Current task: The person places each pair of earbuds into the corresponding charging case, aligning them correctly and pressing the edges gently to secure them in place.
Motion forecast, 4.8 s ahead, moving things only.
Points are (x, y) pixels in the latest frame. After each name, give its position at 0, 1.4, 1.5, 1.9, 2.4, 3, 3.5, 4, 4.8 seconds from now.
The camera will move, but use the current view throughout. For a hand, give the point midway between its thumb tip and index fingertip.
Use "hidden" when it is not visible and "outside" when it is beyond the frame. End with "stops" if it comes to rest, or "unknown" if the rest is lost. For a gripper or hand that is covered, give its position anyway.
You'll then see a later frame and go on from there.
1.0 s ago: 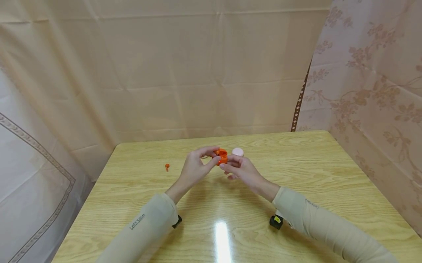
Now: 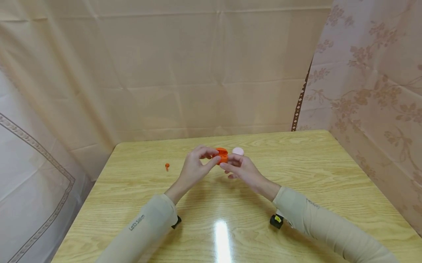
left hand: (220, 157) (207, 164) (201, 166) (180, 167) (173, 169) (170, 174) stops

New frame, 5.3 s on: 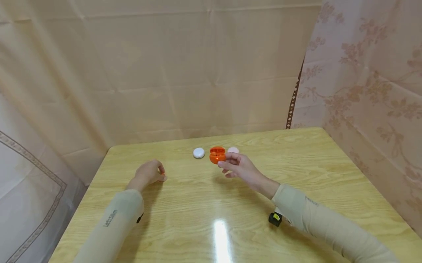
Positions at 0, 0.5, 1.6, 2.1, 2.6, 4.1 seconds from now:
orange earbud: hidden hidden (173, 169) (184, 167) (198, 166) hidden
left hand: (165, 176) (165, 177) (177, 172) (187, 170) (201, 169) (218, 164)

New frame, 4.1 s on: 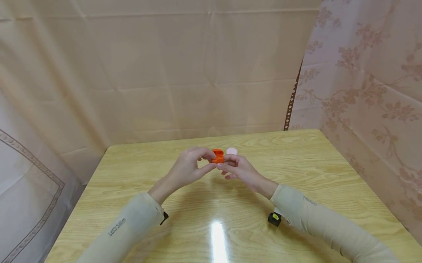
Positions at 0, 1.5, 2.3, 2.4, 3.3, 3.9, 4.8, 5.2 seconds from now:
left hand: (217, 164) (220, 154) (220, 153) (220, 154) (220, 155) (223, 156) (223, 156) (218, 152)

